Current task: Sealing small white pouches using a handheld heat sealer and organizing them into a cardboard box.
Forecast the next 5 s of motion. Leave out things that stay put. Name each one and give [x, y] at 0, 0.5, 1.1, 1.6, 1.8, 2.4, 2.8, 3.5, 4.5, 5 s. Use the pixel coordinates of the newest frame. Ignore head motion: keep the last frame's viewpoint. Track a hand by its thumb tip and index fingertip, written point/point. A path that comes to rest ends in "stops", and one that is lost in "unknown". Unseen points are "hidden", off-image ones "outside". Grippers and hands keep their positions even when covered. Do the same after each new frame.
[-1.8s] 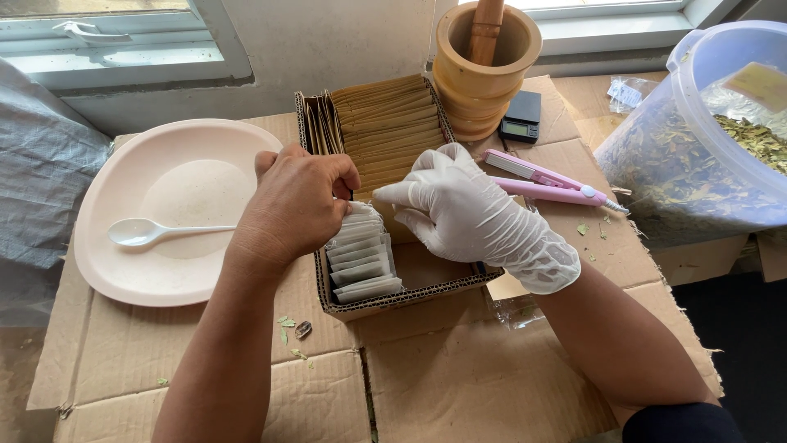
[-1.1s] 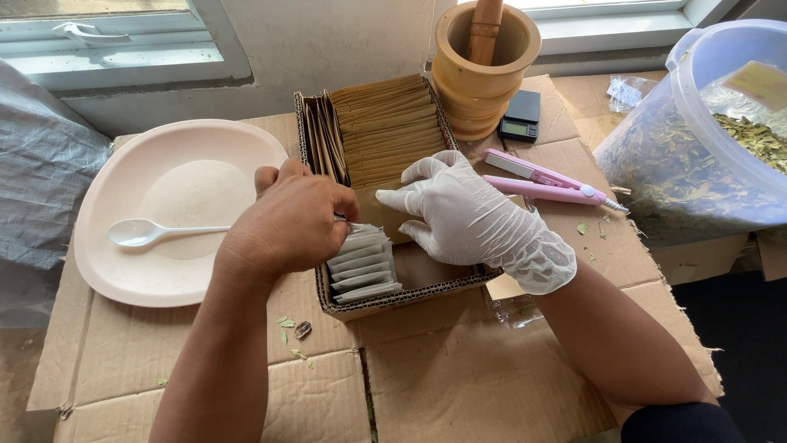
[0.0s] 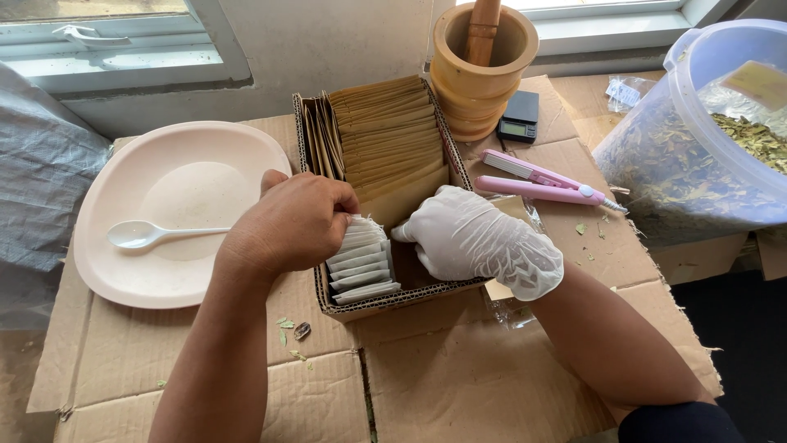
white tea bag pouch: hidden hidden hidden [356, 214] [346, 210] [349, 176] [386, 181] [429, 185] [424, 209] [423, 224]
left hand: [345, 213]/[353, 226] [355, 203]/[356, 210] [366, 193]/[348, 193] [339, 207]/[345, 208] [336, 202]/[347, 205] [342, 164]/[347, 172] [378, 157]/[369, 155] [380, 212]/[373, 209] [403, 197]/[404, 193] [392, 210]/[391, 210]
right hand: [419, 256]/[414, 253] [421, 236]/[398, 230] [429, 234]/[398, 233] [429, 226]/[405, 229] [425, 225]/[400, 227] [430, 206]/[409, 208] [406, 190]/[398, 154] [436, 189]/[424, 161] [430, 196]/[401, 174] [428, 213]/[397, 174]

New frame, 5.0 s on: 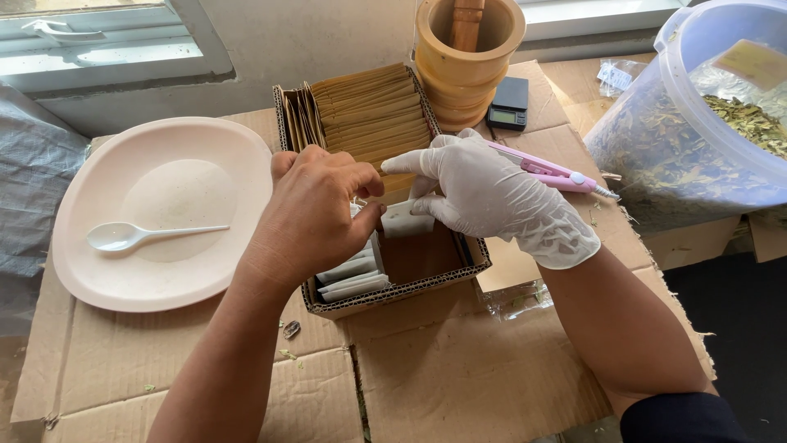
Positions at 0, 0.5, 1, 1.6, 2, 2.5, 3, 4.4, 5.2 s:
white tea bag pouch: [406, 219] [404, 215] [406, 214] [394, 204] [394, 204] [394, 204] [394, 204] [389, 195] [390, 191]
cardboard box of envelopes and pouches: [374, 187] [374, 187] [374, 187] [374, 189] [364, 165] [370, 170] [370, 168] [366, 159] [366, 159]
left hand: [377, 205]/[376, 204] [386, 213]/[371, 205] [395, 215]/[381, 197] [386, 225]/[347, 173] [367, 201]/[340, 161] [374, 218]/[350, 168] [380, 204]/[369, 182] [379, 182]/[365, 175] [384, 191]/[372, 178]
right hand: [415, 206]/[382, 167] [420, 183]/[381, 160] [412, 198]/[382, 167] [418, 210]/[419, 135] [412, 202]/[411, 128] [441, 223]/[411, 150] [409, 196]/[407, 186] [390, 192]/[393, 162] [398, 192]/[394, 165]

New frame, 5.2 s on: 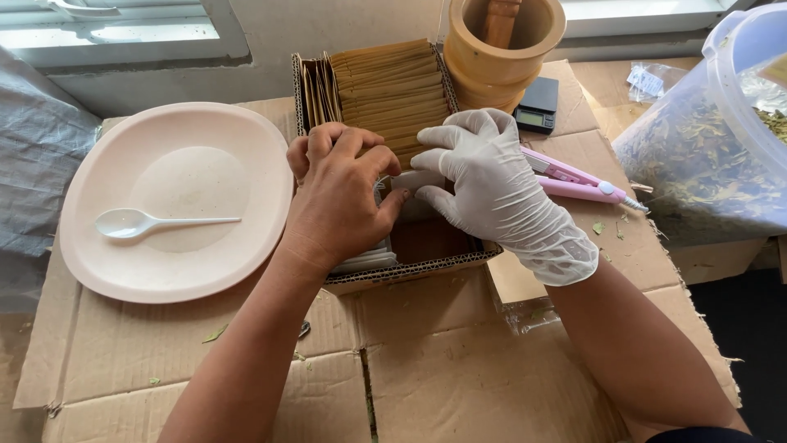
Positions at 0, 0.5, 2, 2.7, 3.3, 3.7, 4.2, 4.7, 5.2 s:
pink handheld heat sealer: [567, 181] [567, 181] [567, 181] hidden hidden [529, 149] [564, 168] [560, 161] [562, 169]
brown paper stack with clear plastic wrapper: [519, 279] [519, 279] [519, 279] [518, 221] [513, 217] [510, 215] [511, 224] [520, 214] [518, 221]
left hand: [405, 193]/[393, 178] [418, 189]/[404, 170] [501, 237]/[482, 211] [494, 203]/[477, 184] [488, 198]/[475, 185] [509, 216]/[492, 176] [503, 242]/[481, 192] [499, 202]/[516, 179] [515, 198]/[510, 181]
right hand: [419, 194]/[416, 165] [436, 189]/[438, 156] [517, 262]/[488, 185] [513, 191]/[497, 157] [503, 195]/[496, 144] [523, 176]/[520, 130] [504, 197]/[498, 142] [549, 170]/[536, 152] [547, 185]/[551, 161]

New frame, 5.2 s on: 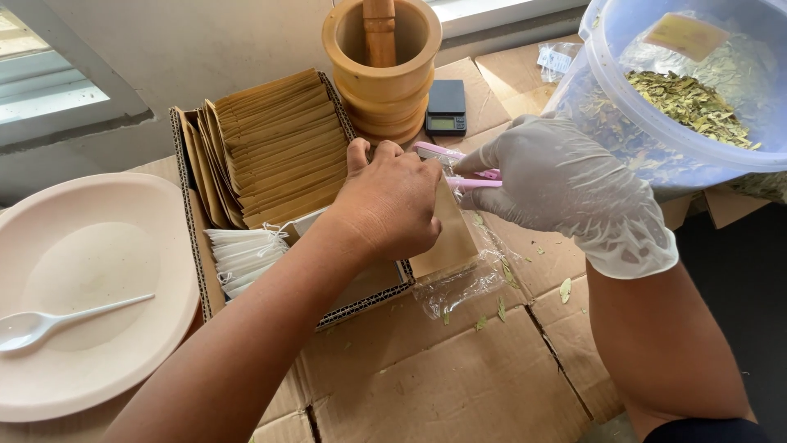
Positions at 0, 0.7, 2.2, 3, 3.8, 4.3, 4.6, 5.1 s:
white tea bag pouch: [306, 225] [306, 225] [306, 225] [306, 225] [306, 225] [325, 251] [316, 243] [309, 228]
pink handheld heat sealer: [473, 174] [485, 175] [482, 159] [369, 201] [341, 216] [366, 200] [368, 195] [346, 190]
brown paper stack with clear plastic wrapper: [444, 234] [438, 257] stops
left hand: [429, 214]/[425, 196] [446, 193]/[454, 182] [451, 169]/[450, 161] [290, 267]/[287, 229] [268, 298]/[259, 245] [296, 250]/[288, 236] [292, 230]/[289, 233] [275, 217]/[272, 224]
right hand: [456, 197]/[460, 168] [473, 189]/[453, 165] [485, 184]/[510, 159] [391, 232]/[368, 200] [367, 244]/[339, 211] [380, 228]/[361, 198] [365, 232]/[341, 161] [351, 204]/[328, 163]

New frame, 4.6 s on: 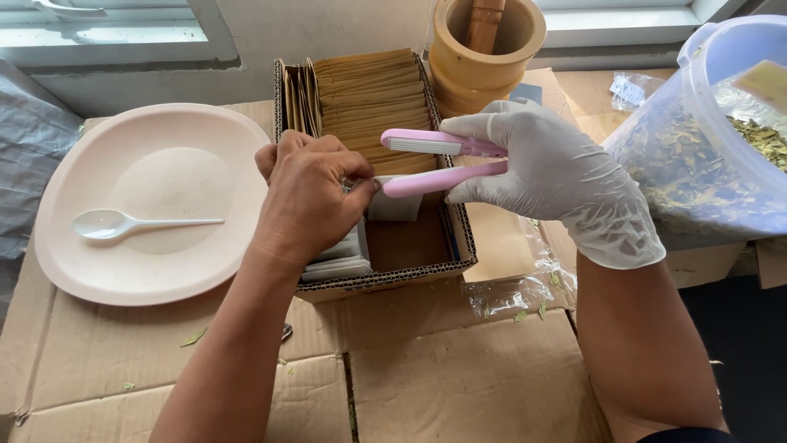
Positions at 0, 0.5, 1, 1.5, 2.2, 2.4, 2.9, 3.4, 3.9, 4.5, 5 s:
white tea bag pouch: [395, 202] [393, 186] [391, 179] [391, 177] [393, 179] [394, 182] [390, 181] [390, 179] [391, 180] [383, 182] [377, 181]
pink handheld heat sealer: [461, 164] [438, 156] [435, 151] [437, 141] [420, 138] [423, 140] [429, 146] [424, 147] [422, 149] [411, 150] [401, 147]
left hand: [378, 184]/[373, 186] [366, 168]/[361, 175] [377, 173]/[368, 179] [378, 171]/[371, 179] [380, 175]/[369, 184] [377, 175]/[369, 182] [377, 171]/[375, 172] [376, 173]/[371, 177] [381, 176]/[363, 160] [369, 160]/[367, 148] [361, 156]/[360, 142]
right hand: [451, 197]/[441, 129] [439, 170]/[425, 130] [435, 164]/[423, 128] [437, 155]/[426, 116] [423, 150]/[404, 117] [423, 156]/[408, 123] [432, 161]/[420, 119] [428, 159]/[415, 125] [426, 160]/[416, 126] [421, 165]/[410, 124] [410, 155]/[408, 125]

